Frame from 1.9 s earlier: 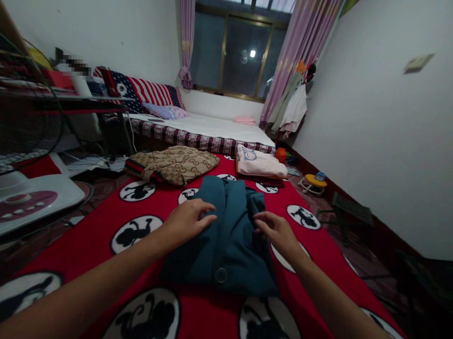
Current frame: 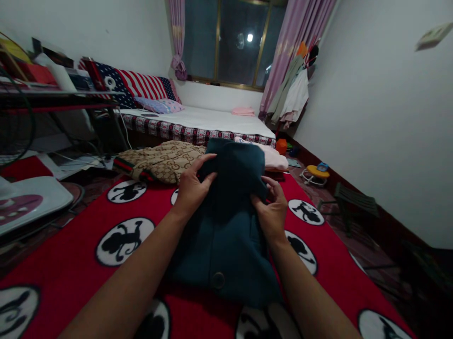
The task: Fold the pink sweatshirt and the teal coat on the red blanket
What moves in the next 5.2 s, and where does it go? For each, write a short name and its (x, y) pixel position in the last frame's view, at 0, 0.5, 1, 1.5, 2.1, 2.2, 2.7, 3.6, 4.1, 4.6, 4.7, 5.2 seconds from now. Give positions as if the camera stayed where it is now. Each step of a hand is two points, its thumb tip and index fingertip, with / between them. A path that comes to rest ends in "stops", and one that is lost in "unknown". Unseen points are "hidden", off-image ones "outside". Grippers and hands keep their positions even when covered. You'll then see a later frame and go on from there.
teal coat: (228, 224) (229, 235) (229, 236) (227, 242) (224, 227) (223, 229) (224, 229) (223, 225) (226, 202) (219, 203) (218, 203) (222, 212)
left hand: (214, 178)/(213, 159) (207, 195)/(207, 193) (231, 207)/(227, 210) (240, 216)/(241, 210) (185, 176)/(185, 177) (183, 178)/(184, 180) (220, 193)/(222, 180) (233, 259)/(234, 237) (215, 210)/(218, 188) (207, 201)/(209, 188) (203, 198)/(210, 190) (232, 246)/(240, 234)
right hand: (250, 195)/(258, 180) (257, 197)/(260, 191) (250, 202)/(253, 197) (248, 204)/(249, 198) (263, 198)/(267, 198) (263, 197)/(268, 194) (256, 201)/(254, 192) (264, 269)/(259, 265) (251, 186)/(252, 191) (230, 216)/(235, 198) (226, 218)/(229, 202) (244, 259)/(242, 246)

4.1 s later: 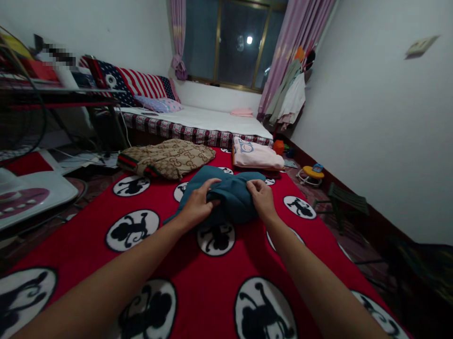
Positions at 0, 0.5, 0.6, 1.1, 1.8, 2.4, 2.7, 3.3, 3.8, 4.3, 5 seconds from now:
teal coat: (226, 196) (220, 197) (219, 196) (223, 204) (219, 216) (223, 218) (229, 226) (232, 229) (229, 230) (226, 226) (224, 225)
left hand: (217, 202)/(219, 183) (209, 195)/(211, 183) (205, 191)/(212, 184) (232, 233)/(240, 224) (252, 257)/(250, 226) (253, 249)/(254, 226) (223, 186)/(216, 176) (232, 192)/(229, 184) (217, 180)/(215, 172) (203, 189)/(194, 178) (204, 204)/(201, 193)
right hand: (250, 181)/(251, 186) (231, 208)/(235, 192) (227, 210)/(230, 196) (243, 245)/(241, 235) (262, 219)/(263, 214) (262, 198)/(260, 185) (256, 194)/(258, 183) (251, 193)/(254, 181) (243, 194)/(245, 188) (251, 192)/(268, 183) (251, 195)/(255, 189)

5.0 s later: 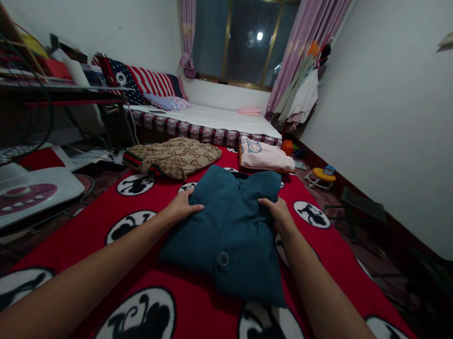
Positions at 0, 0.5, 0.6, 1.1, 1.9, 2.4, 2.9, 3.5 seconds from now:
teal coat: (229, 231) (241, 220) (244, 213) (250, 212) (242, 211) (238, 215) (261, 173) (263, 152)
left hand: (208, 208)/(205, 195) (217, 187)/(220, 172) (222, 178)/(227, 165) (231, 212)/(233, 196) (232, 222)/(229, 224) (213, 211)/(204, 189) (233, 166)/(236, 140) (245, 173)/(249, 158)
right hand: (259, 199)/(263, 193) (271, 200)/(279, 197) (273, 201)/(281, 198) (302, 224)/(318, 209) (270, 181)/(279, 177) (259, 194)/(274, 184) (294, 149)/(292, 136) (269, 160)/(275, 153)

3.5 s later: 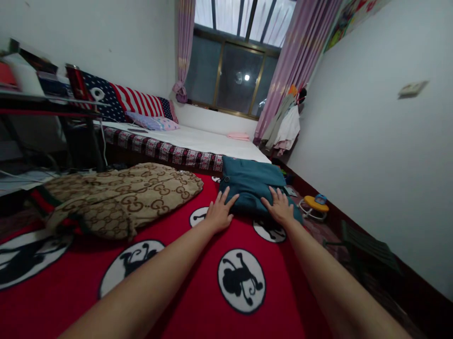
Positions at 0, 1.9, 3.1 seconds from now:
left hand: (232, 215)/(238, 194) (246, 273)/(238, 246) (246, 274)/(240, 247)

